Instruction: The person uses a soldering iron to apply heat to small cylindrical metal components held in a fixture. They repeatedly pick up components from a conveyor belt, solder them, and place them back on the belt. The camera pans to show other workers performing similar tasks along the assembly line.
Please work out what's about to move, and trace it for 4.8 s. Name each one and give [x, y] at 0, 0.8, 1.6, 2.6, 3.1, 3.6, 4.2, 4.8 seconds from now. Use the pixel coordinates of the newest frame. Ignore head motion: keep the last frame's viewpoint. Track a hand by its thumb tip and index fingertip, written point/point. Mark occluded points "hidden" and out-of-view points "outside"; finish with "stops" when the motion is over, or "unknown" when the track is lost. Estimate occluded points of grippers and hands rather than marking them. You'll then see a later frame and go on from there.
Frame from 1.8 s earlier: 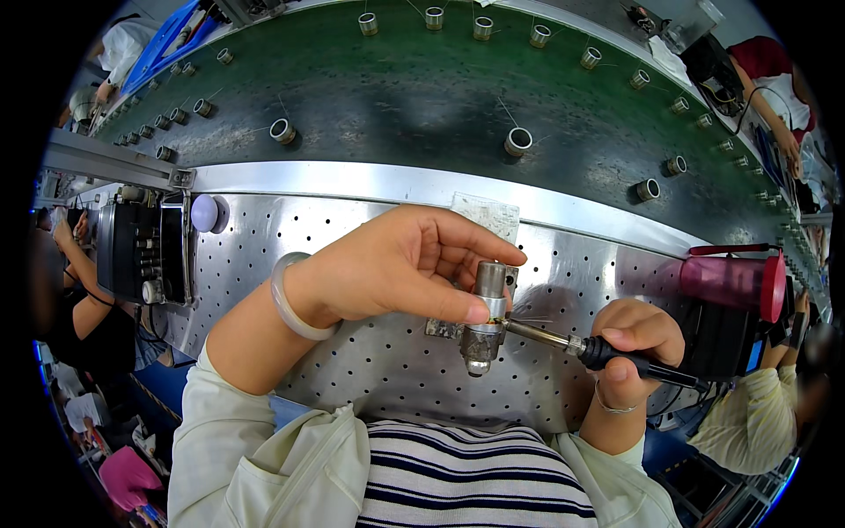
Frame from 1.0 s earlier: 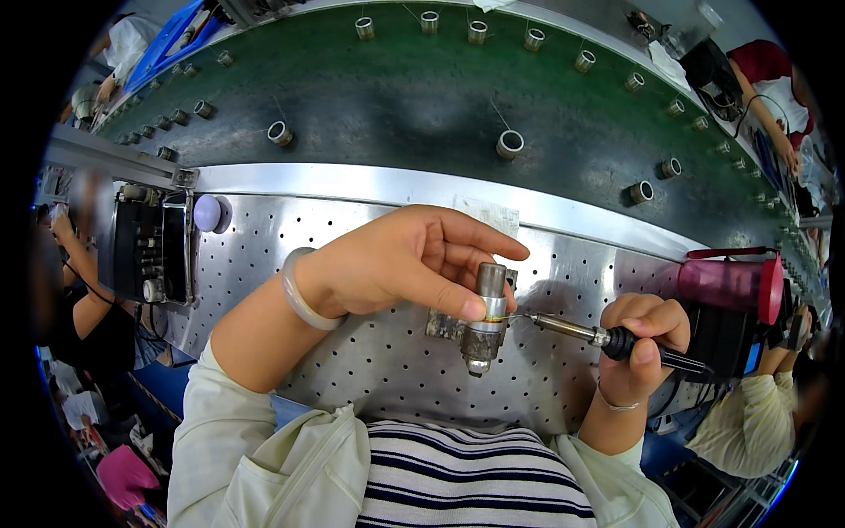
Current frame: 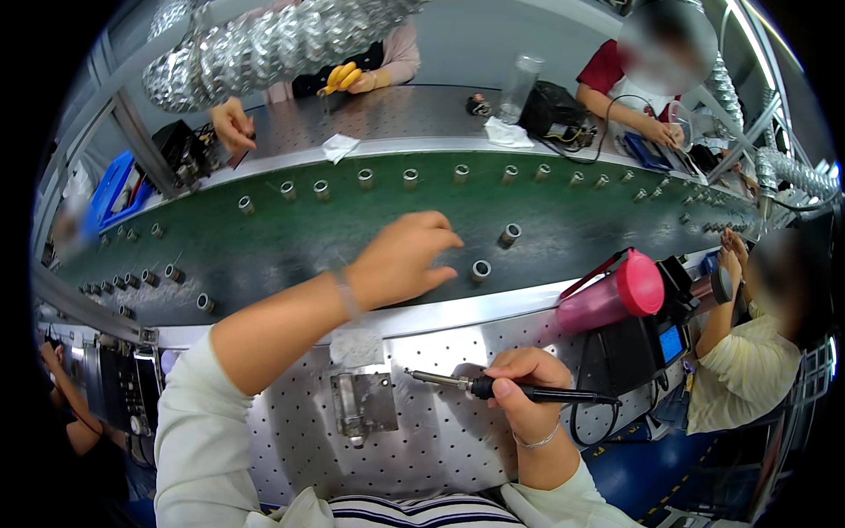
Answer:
black-handled soldering iron: [485, 388] [479, 384] [460, 408] [453, 414] [451, 414] [449, 415] [461, 405] [455, 405]
small metal cylinder with wire leads: [481, 271] [352, 370] [358, 394] stops
left hand: [443, 273]/[451, 243] [341, 379]/[359, 363] [348, 405]/[377, 342] [356, 421]/[353, 402] [357, 422]/[352, 407] [357, 408]/[381, 356] [345, 402]/[376, 353] [357, 407]/[381, 372]
right hand: [493, 382]/[494, 374] [489, 374]/[490, 372] [466, 402]/[472, 391] [455, 420]/[463, 399] [452, 423]/[460, 398] [450, 422]/[459, 399] [470, 407]/[474, 388] [462, 406]/[465, 387]

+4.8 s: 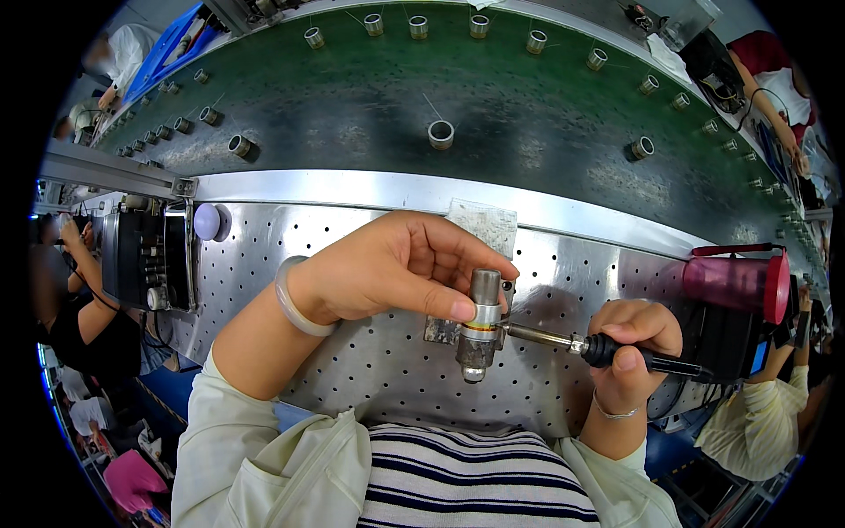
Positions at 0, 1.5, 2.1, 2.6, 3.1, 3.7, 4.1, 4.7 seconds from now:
black-handled soldering iron: [599, 350] [608, 355] [619, 335] [631, 342] [641, 349] [622, 334] [603, 355] [597, 357]
small metal cylinder with wire leads: [485, 298] [490, 295] [228, 88] [224, 107] stops
small metal cylinder with wire leads: [640, 148] [640, 148] [640, 148] [640, 148] [571, 162] [485, 272] [486, 303] [495, 300]
left hand: [471, 321]/[507, 273] [484, 327]/[522, 255] [246, 90]/[239, 73] [507, 124]/[524, 85] [579, 172]/[589, 161] [476, 277]/[504, 255] [473, 320]/[513, 273] [472, 337]/[481, 316]
right hand: [612, 357]/[616, 329] [618, 359]/[626, 335] [643, 336]/[637, 321] [645, 339]/[643, 328] [654, 346]/[654, 335] [643, 328]/[639, 321] [623, 356]/[621, 337] [608, 365]/[615, 338]

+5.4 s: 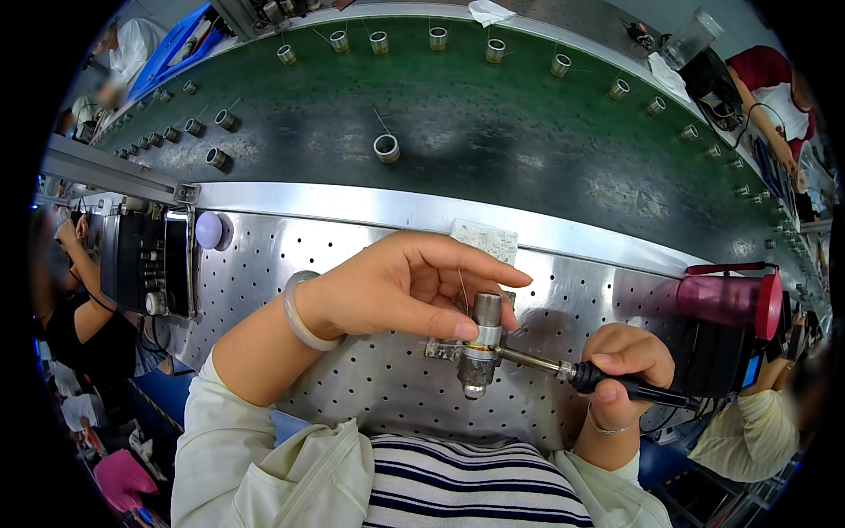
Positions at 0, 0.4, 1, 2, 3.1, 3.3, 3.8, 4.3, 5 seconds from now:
black-handled soldering iron: [586, 378] [586, 379] [594, 368] [601, 375] [598, 373] [596, 373] [602, 374] [601, 375] [629, 336]
small metal cylinder with wire leads: [486, 321] [487, 319] [490, 318] [496, 319] [500, 318] [500, 318] [503, 318] [508, 317] [244, 110]
left hand: [474, 339]/[523, 282] [483, 356]/[527, 273] [481, 338]/[521, 283] [482, 342]/[524, 279] [486, 341]/[525, 279] [487, 342]/[526, 280] [494, 350]/[524, 280] [503, 351]/[531, 283] [258, 118]/[251, 102]
right hand: [587, 385]/[601, 361] [596, 384]/[608, 363] [612, 375]/[612, 349] [608, 385]/[619, 358] [607, 379]/[619, 353] [604, 380]/[617, 357] [607, 384]/[619, 356] [610, 381]/[623, 357] [653, 326]/[644, 335]

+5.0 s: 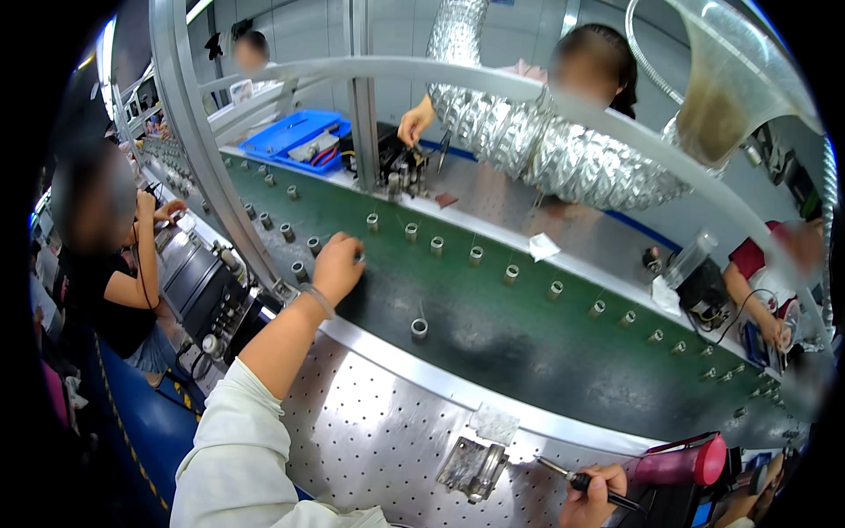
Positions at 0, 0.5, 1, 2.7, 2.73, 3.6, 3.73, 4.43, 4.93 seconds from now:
black-handled soldering iron: [581, 482] [594, 459] [597, 459] [587, 456] [588, 456] [573, 497] [571, 496] [597, 455] [596, 455]
small metal cylinder with wire leads: [358, 255] [339, 257] stops
left hand: [365, 267]/[364, 251] [434, 425]/[440, 411] [432, 445]/[436, 438] [424, 430]/[426, 428] [424, 424]/[424, 424] [391, 373]/[380, 391] [373, 360]/[367, 381] [402, 385]/[387, 401] [414, 401]/[400, 413]
right hand: [599, 475]/[592, 482] [610, 452]/[604, 463] [614, 452]/[608, 462] [600, 453]/[599, 465] [600, 454]/[599, 465] [571, 516]/[588, 508] [568, 509]/[581, 503] [608, 448]/[602, 461] [611, 448]/[605, 462]

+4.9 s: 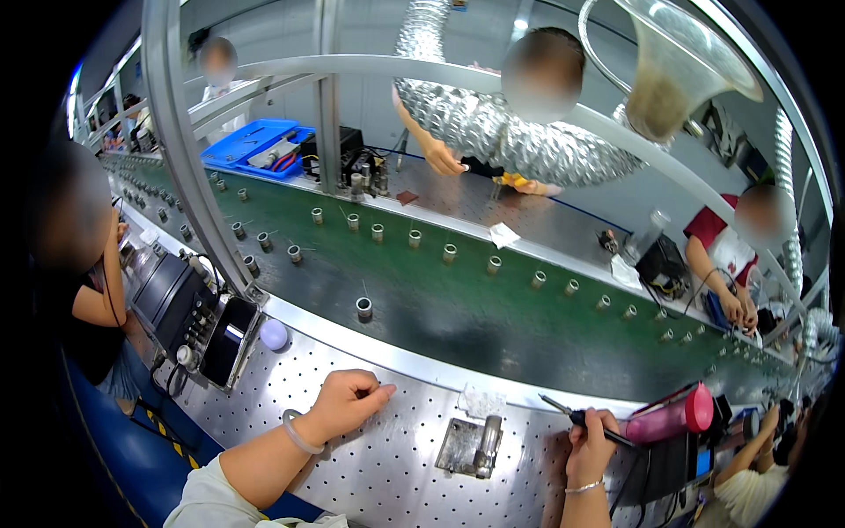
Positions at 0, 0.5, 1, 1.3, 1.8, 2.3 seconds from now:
black-handled soldering iron: [580, 418] [574, 410] [590, 387] [567, 396] stops
left hand: [390, 391]/[377, 406] [392, 373]/[381, 393] [463, 357]/[453, 383] [464, 369]/[451, 393] [467, 373]/[456, 394] [473, 381]/[459, 399]
right hand: [593, 409]/[590, 424] [586, 401]/[584, 416] [605, 379]/[601, 391] [582, 386]/[579, 398] stops

